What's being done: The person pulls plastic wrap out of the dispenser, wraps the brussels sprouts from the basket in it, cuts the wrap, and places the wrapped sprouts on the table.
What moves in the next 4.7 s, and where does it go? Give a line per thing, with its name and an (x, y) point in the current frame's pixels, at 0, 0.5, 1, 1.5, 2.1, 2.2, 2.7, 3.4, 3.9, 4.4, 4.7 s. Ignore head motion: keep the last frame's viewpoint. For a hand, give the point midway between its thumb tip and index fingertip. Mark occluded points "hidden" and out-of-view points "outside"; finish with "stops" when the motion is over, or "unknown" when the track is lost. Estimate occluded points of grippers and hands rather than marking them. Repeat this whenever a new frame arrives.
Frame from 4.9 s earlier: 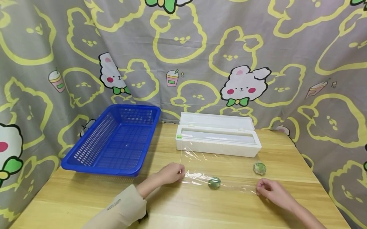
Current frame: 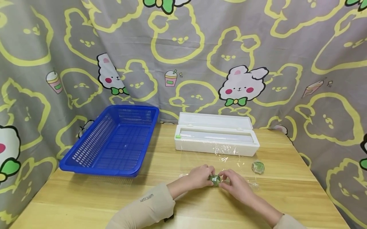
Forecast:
green brussels sprout: (215, 180) (214, 179) (214, 177) (214, 174) (214, 173) (214, 173) (213, 170) (212, 166) (212, 164) (212, 161) (212, 160)
clear plastic wrap sheet: (218, 169) (217, 168) (218, 166) (218, 163) (217, 162) (217, 162) (214, 159) (215, 157) stops
left hand: (213, 182) (213, 182) (213, 178) (214, 172) (213, 173) (213, 172) (212, 169) (211, 169) (210, 165) (210, 162) (212, 161)
right hand: (219, 182) (217, 181) (216, 178) (217, 175) (217, 171) (217, 169) (214, 170) (214, 165) (214, 166) (215, 164) (215, 162)

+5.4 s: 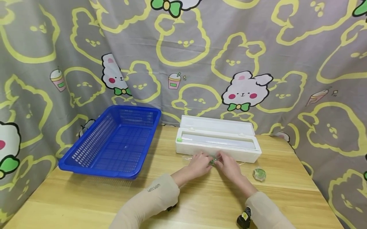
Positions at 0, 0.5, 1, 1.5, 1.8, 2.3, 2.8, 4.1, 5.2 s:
left hand: (213, 165) (207, 156) (185, 137) (185, 139) (185, 140) unknown
right hand: (216, 161) (217, 163) (217, 164) (216, 165) (217, 164) (210, 154) (187, 148) (172, 146) (178, 146)

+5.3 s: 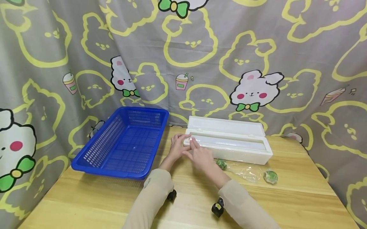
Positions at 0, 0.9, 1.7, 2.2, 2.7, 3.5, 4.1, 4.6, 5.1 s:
left hand: (192, 142) (193, 141) (193, 141) (196, 143) (196, 147) (195, 154) (196, 159) (195, 160) (195, 164)
right hand: (188, 147) (263, 153) (265, 155) (265, 155) (265, 155) (265, 165) (264, 171) (262, 173) (256, 175)

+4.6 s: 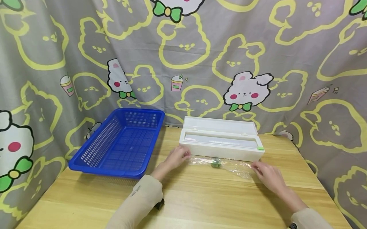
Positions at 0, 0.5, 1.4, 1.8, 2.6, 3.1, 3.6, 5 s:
green brussels sprout: (216, 163) (216, 163) (216, 163) (216, 163) (216, 163) (216, 165) (215, 163) (217, 180)
clear plastic wrap sheet: (220, 165) (219, 165) (220, 166) (220, 167) (219, 165) (217, 165) (218, 167) (218, 188)
left hand: (191, 158) (191, 163) (191, 162) (192, 165) (200, 163) (212, 168) (214, 169) (217, 182)
right hand: (254, 169) (248, 172) (249, 176) (248, 176) (238, 164) (219, 162) (217, 165) (223, 185)

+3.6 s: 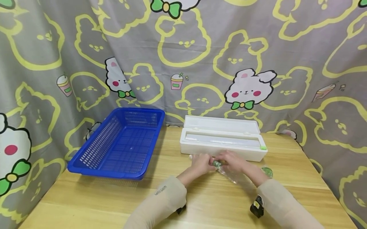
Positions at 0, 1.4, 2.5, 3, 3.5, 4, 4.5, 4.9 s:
green brussels sprout: (217, 164) (219, 181) (217, 180) (218, 181) stops
clear plastic wrap sheet: (220, 167) (219, 189) (217, 176) stops
left hand: (215, 169) (219, 183) (218, 183) (218, 183) (216, 183) (217, 180) (219, 177) (218, 184)
right hand: (219, 166) (225, 187) (221, 180) (221, 177) (223, 175) (220, 181) (220, 181) (223, 180)

